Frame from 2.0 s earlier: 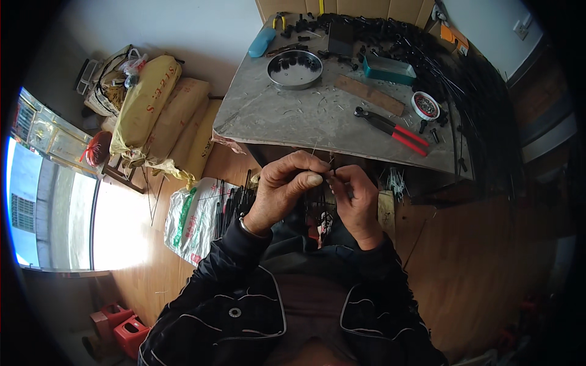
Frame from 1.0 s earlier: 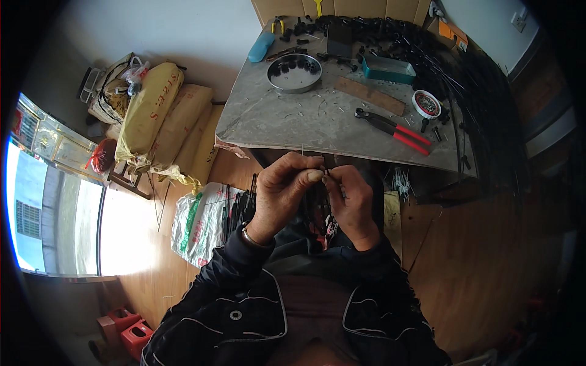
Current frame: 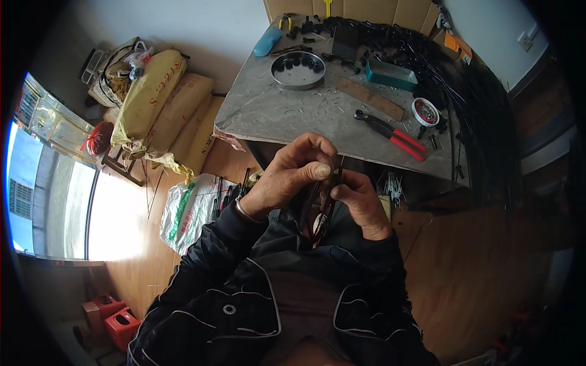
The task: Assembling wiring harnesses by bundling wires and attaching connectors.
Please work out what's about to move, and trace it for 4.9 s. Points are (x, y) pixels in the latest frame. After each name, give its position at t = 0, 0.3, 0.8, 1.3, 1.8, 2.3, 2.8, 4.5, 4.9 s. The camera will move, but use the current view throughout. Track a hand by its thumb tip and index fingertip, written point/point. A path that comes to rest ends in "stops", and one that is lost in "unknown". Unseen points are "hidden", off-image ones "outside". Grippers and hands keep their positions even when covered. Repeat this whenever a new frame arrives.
wired bundle of black rods: (321, 203) (329, 204) (327, 206) (319, 216) (327, 180) (332, 170) (320, 180) (322, 186) (327, 193)
round black plastic connector: hidden hidden hidden hidden hidden hidden (326, 133) (329, 140) (334, 150)
left hand: (330, 170)/(330, 151) (324, 162)/(338, 150) (341, 173)/(337, 161) (348, 168)/(346, 166) (313, 73)/(316, 67) (315, 65)/(314, 63) (319, 123)/(331, 130) (329, 148)/(338, 135) (331, 156)/(339, 142)
right hand: (330, 189)/(324, 186) (339, 193)/(327, 187) (338, 177)/(337, 181) (327, 179)/(330, 180) (330, 165)/(333, 163) (337, 154)/(338, 154) (323, 160)/(325, 160) (329, 161)/(325, 165) (329, 164)/(330, 165)

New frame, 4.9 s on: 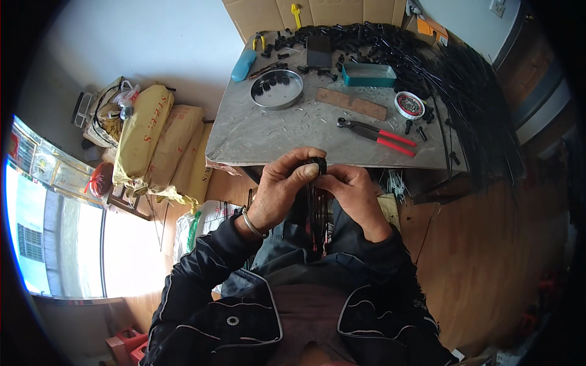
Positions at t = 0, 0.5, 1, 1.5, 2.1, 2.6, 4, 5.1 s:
wired bundle of black rods: (318, 207) (320, 219) (322, 220) (318, 219) (308, 219) (309, 216) (295, 196) hidden
round black plastic connector: (317, 165) (318, 185) (322, 182) (317, 173) (305, 176) (302, 178) (288, 173) (279, 173)
left hand: (314, 171)/(321, 156) (311, 188)/(328, 174) (315, 186)/(337, 177) (321, 183)/(316, 167) (308, 187)/(313, 170) (305, 191)/(310, 173) (287, 175)/(303, 184) (290, 164)/(302, 172)
right hand: (316, 178)/(318, 178) (314, 198)/(320, 197) (315, 201)/(321, 200) (313, 191)/(324, 197) (311, 195)/(313, 199) (319, 192)/(320, 190) (304, 176)/(309, 173) (375, 140)/(383, 134)

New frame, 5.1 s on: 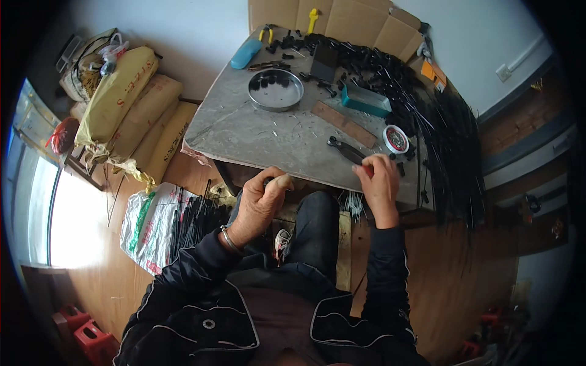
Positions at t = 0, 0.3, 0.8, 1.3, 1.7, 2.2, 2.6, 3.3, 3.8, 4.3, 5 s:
red-handled pincers: (360, 159) (357, 159) (321, 200) (300, 244) (311, 243) (310, 250) (308, 248) (314, 251) (310, 251) (387, 156) (410, 123)
round black plastic connector: (269, 182) (271, 184) (277, 186) hidden hidden hidden hidden (285, 211) (286, 210) (278, 197) (280, 195)
left hand: (285, 176)/(291, 186) (295, 176)/(294, 187) (260, 163)/(291, 187) (271, 172)/(289, 189) (270, 178)/(294, 202) (269, 183)/(289, 204) (269, 187)/(289, 213) (277, 186)/(293, 219) (283, 183)/(296, 218) (272, 171)/(293, 206) (274, 167)/(295, 202)
right hand: (360, 167)/(369, 163) (356, 167)/(366, 163) (334, 201)/(344, 194) (301, 260)/(305, 252) (314, 254)/(313, 249) (325, 263)/(315, 266) (309, 265)/(306, 271) (316, 256)/(307, 269) (305, 256)/(308, 276) (386, 162)/(389, 156) (406, 132)/(409, 134)

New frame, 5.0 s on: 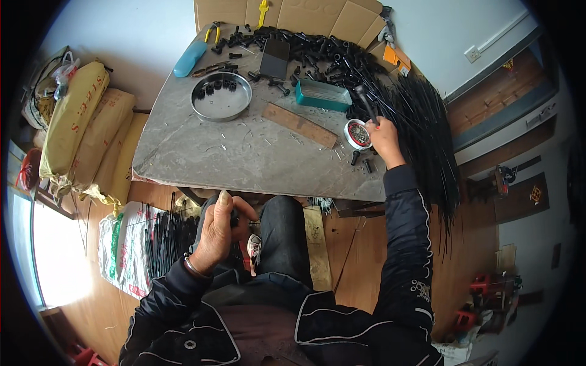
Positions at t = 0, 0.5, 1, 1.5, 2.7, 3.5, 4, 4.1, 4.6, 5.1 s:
red-handled pincers: (372, 113) (289, 196) (245, 215) (243, 220) (263, 265) (266, 238) (296, 156) (301, 157) (306, 163) (306, 163)
wired bundle of black rods: hidden hidden hidden hidden hidden (212, 275) (108, 259) hidden hidden hidden
round black plastic connector: (234, 218) (238, 225) (220, 227) (220, 229) (222, 228) (212, 215) hidden hidden hidden hidden
left hand: (222, 190)/(252, 221) (234, 233)/(255, 199) (213, 230)/(227, 199) (216, 233)/(229, 202) (208, 202)/(235, 226) (192, 190)/(230, 212) (85, 192)/(87, 190) (134, 202)/(132, 190) (178, 229)/(170, 226) (171, 222)/(170, 223)
right hand: (368, 123)/(371, 124) (279, 185)/(273, 199) (229, 207)/(229, 220) (228, 213)/(227, 221) (254, 273)/(260, 273) (264, 248)/(266, 242) (293, 164)/(306, 150) (300, 160)/(308, 146) (366, 141)/(367, 140) (403, 142)/(411, 146)

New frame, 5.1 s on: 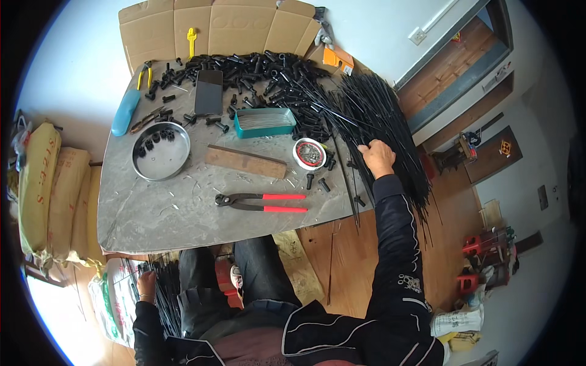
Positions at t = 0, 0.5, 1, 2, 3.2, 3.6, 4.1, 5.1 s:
loose bundle of long black rods: hidden hidden hidden hidden (136, 168) (120, 166) (171, 144) (190, 132)
single hinged black rod: hidden hidden hidden hidden hidden (369, 143) (339, 105) (230, 108)
left hand: (153, 272)/(152, 273) (167, 265)/(165, 263) (166, 274)/(164, 272) (177, 277)/(173, 274) (132, 113)/(164, 120) (124, 123)/(153, 117) (176, 74)/(216, 108) (209, 88)/(213, 88)
right hand: (362, 147)/(371, 148) (356, 145)/(362, 141) (389, 136)/(397, 135) (397, 124)/(405, 127) (297, 170)/(300, 165) (373, 152)/(380, 153) (371, 144)/(364, 139) (278, 227)/(272, 220)

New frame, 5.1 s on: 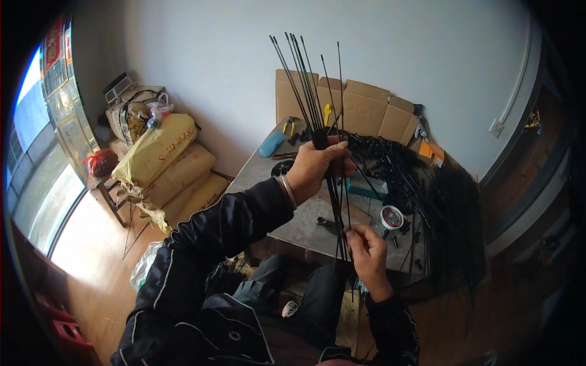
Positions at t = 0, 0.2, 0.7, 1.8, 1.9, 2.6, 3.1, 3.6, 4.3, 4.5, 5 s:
loose bundle of long black rods: (326, 160) (325, 159) (337, 164) (301, 169) (287, 166) (254, 152) (292, 154) (339, 185) (324, 245) (328, 239) (347, 236)
single hinged black rod: (348, 156) (348, 154) (356, 154) (329, 177) (316, 154) (349, 174) (437, 196) hidden hidden hidden hidden
left hand: (341, 142)/(342, 144) (342, 141)/(345, 143) (352, 148)/(353, 148) (315, 149)/(315, 167) (298, 138)/(305, 158) (260, 134)/(273, 138) (305, 136)/(318, 142) (347, 189)/(362, 201) (319, 262)/(329, 265) (328, 255)/(337, 258) (343, 249)/(354, 254)
right hand: (352, 233)/(350, 231) (366, 227)/(366, 227) (357, 224)/(356, 223) (298, 200)/(291, 199) (302, 197)/(293, 206) (352, 165)/(354, 170) (439, 194)/(436, 198) (337, 203)/(333, 190) (361, 253)/(365, 238) (362, 238)/(366, 220) (349, 190)/(350, 178)

